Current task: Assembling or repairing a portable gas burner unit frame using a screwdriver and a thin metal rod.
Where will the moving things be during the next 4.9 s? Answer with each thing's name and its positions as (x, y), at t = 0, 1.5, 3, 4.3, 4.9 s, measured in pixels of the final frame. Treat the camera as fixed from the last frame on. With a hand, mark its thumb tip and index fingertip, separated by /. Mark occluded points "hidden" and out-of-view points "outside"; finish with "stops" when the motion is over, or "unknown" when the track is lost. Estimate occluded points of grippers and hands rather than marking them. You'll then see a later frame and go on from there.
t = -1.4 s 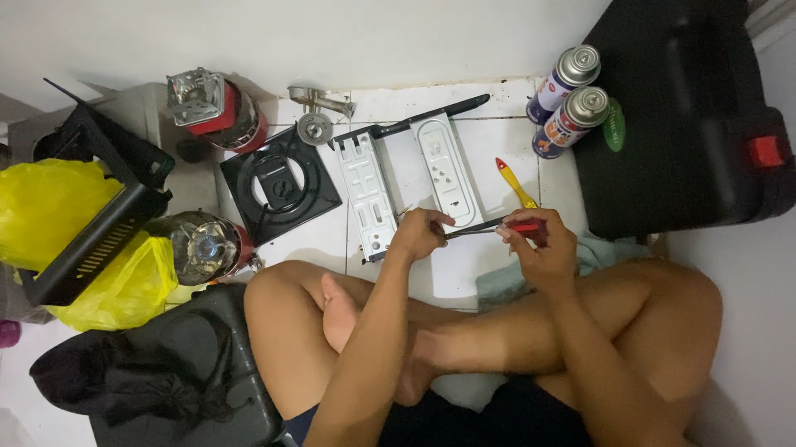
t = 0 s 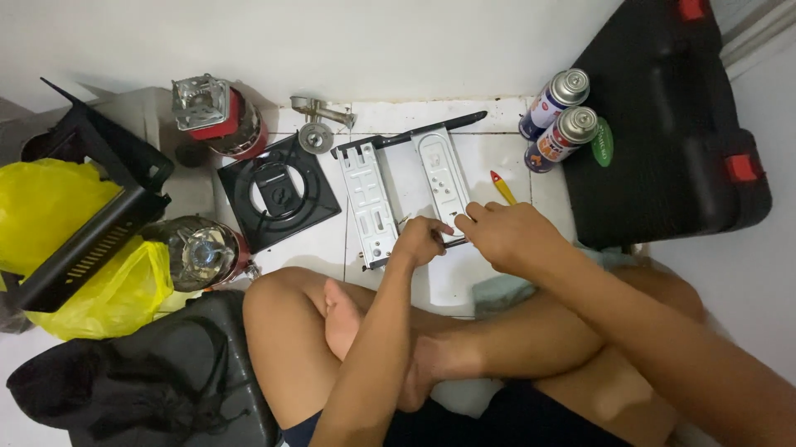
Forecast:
right hand: (489, 242)/(475, 231) (476, 232)/(480, 244) (489, 262)/(472, 239) (478, 255)/(464, 240) (461, 239)/(454, 239)

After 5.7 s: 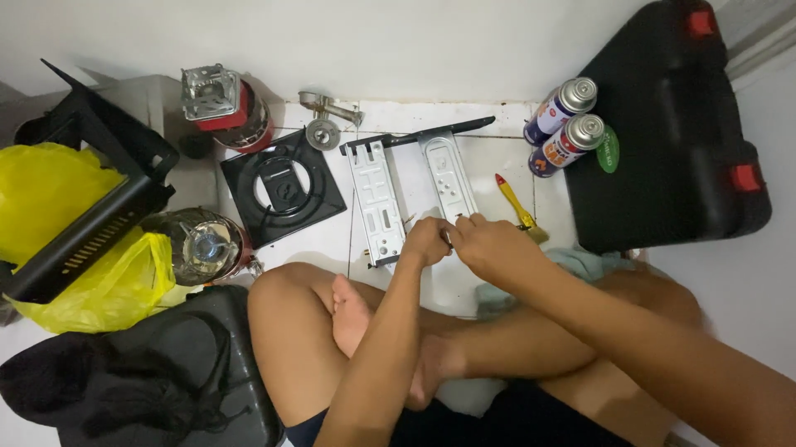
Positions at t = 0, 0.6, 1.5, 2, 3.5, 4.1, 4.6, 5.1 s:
red-handled screwdriver: hidden hidden hidden hidden hidden hidden (453, 234) (554, 244)
right hand: (473, 240)/(469, 242) (479, 243)/(480, 232) (481, 241)/(484, 231) (477, 235)/(481, 235) (492, 236)/(491, 244) (482, 255)/(478, 247) (462, 251)/(471, 252) (558, 251)/(560, 244)

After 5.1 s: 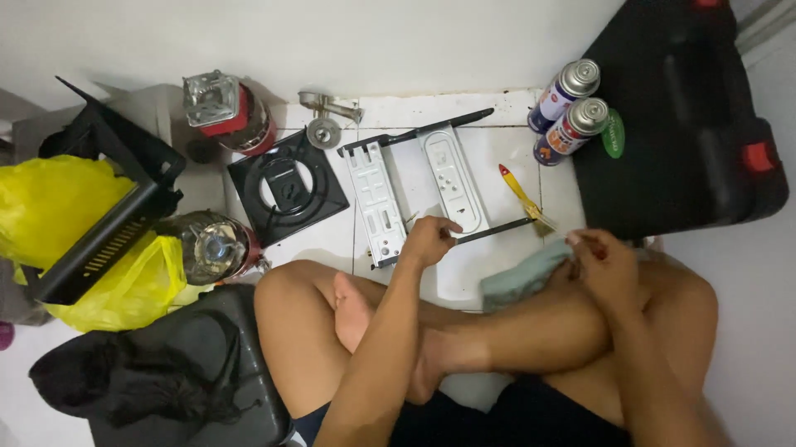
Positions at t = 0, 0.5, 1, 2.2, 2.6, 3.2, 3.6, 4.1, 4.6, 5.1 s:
red-handled screwdriver: (567, 237) (570, 229) (517, 251) (498, 251) (492, 249) (492, 249) (474, 246) (467, 247) (508, 246) (549, 245)
right hand: (571, 244)/(574, 237) (562, 241)/(569, 221) (531, 258)/(526, 250) (507, 253)/(508, 252) (499, 248)/(504, 252) (499, 248)/(503, 252) (494, 256)/(488, 253) (490, 259)/(496, 268) (469, 245)/(481, 258) (558, 244)/(553, 250)

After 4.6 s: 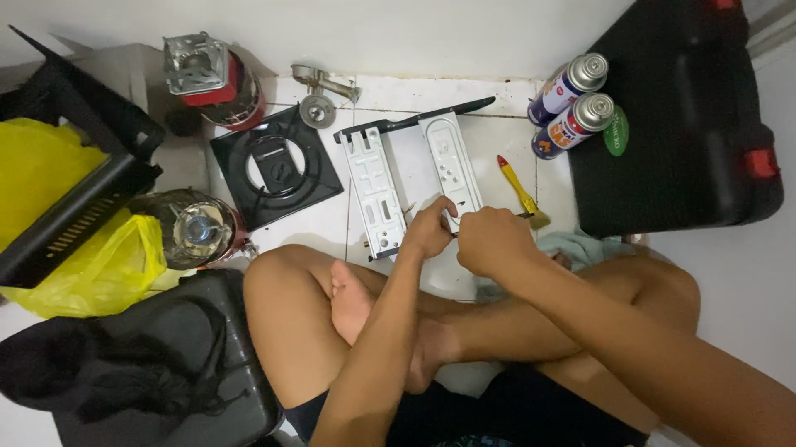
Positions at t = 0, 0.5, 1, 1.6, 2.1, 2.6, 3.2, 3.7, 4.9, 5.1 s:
silver and black stove frame: (414, 180) (413, 182) (414, 179) (415, 185) (417, 184) (425, 190) (454, 195) (456, 191) (465, 173) (465, 173)
red-handled screwdriver: (507, 237) (546, 237) (558, 225) (488, 239) (470, 218) (477, 204) (488, 133) hidden (540, 223) (535, 220)
left hand: (446, 237)/(455, 218) (451, 235)/(448, 215) (433, 184)/(424, 162) (372, 137)/(371, 122) (364, 128)/(361, 128) (348, 166)/(341, 173) (408, 243)/(404, 259) (466, 253)/(465, 263) (298, 165)/(299, 161) (300, 171)/(299, 166)
right hand: (469, 236)/(481, 249) (555, 236)/(549, 243) (537, 249)/(546, 237) (466, 240)/(470, 259) (464, 219)/(465, 235) (478, 208)/(480, 214) (499, 150)/(496, 149) (459, 132)/(447, 130) (530, 247)/(524, 248) (528, 252)/(522, 252)

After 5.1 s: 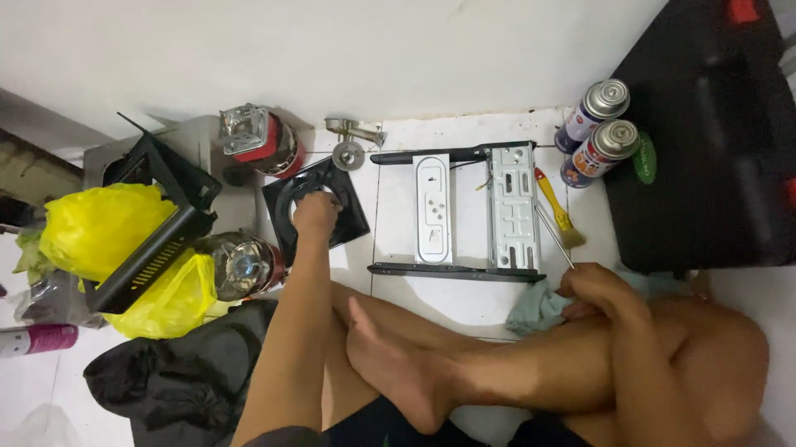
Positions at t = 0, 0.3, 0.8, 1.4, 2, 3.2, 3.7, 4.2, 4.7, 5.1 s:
red-handled screwdriver: (566, 255) (568, 256) (572, 252) (515, 268) (535, 258) (532, 273) stops
left hand: (332, 211)/(333, 205) (333, 206)/(332, 209) (334, 212)/(330, 216) (378, 205)/(376, 201) (469, 265)/(465, 246) (459, 255)/(455, 241) stops
right hand: (555, 290)/(554, 288) (556, 281)/(559, 281) (561, 272)/(560, 280) (525, 293)/(512, 294) (531, 265)/(520, 248) (541, 284)/(537, 270) stops

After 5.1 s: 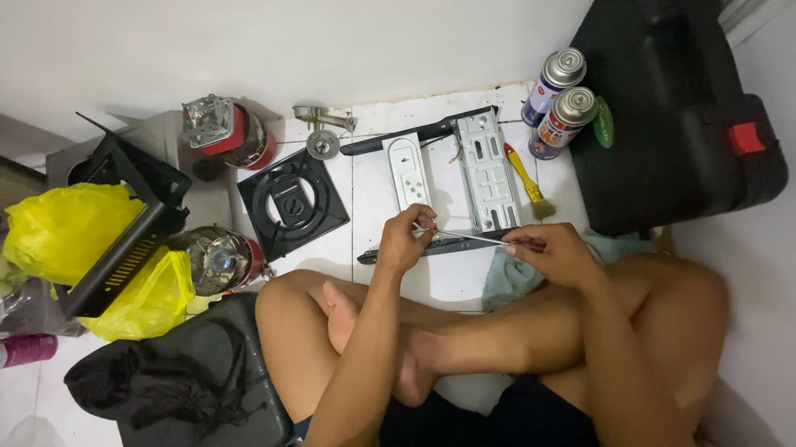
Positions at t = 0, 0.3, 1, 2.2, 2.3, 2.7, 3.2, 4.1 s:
red-handled screwdriver: (502, 242) (502, 241) (502, 241) (504, 243) (504, 242) (502, 245) (513, 231) (525, 212)
right hand: (511, 251)/(505, 241) (511, 251)/(504, 240) (513, 250)/(507, 240) (518, 244)/(508, 243) (517, 243)/(507, 242) (515, 251)/(507, 244) (518, 231)/(525, 205) (548, 198)/(553, 197)

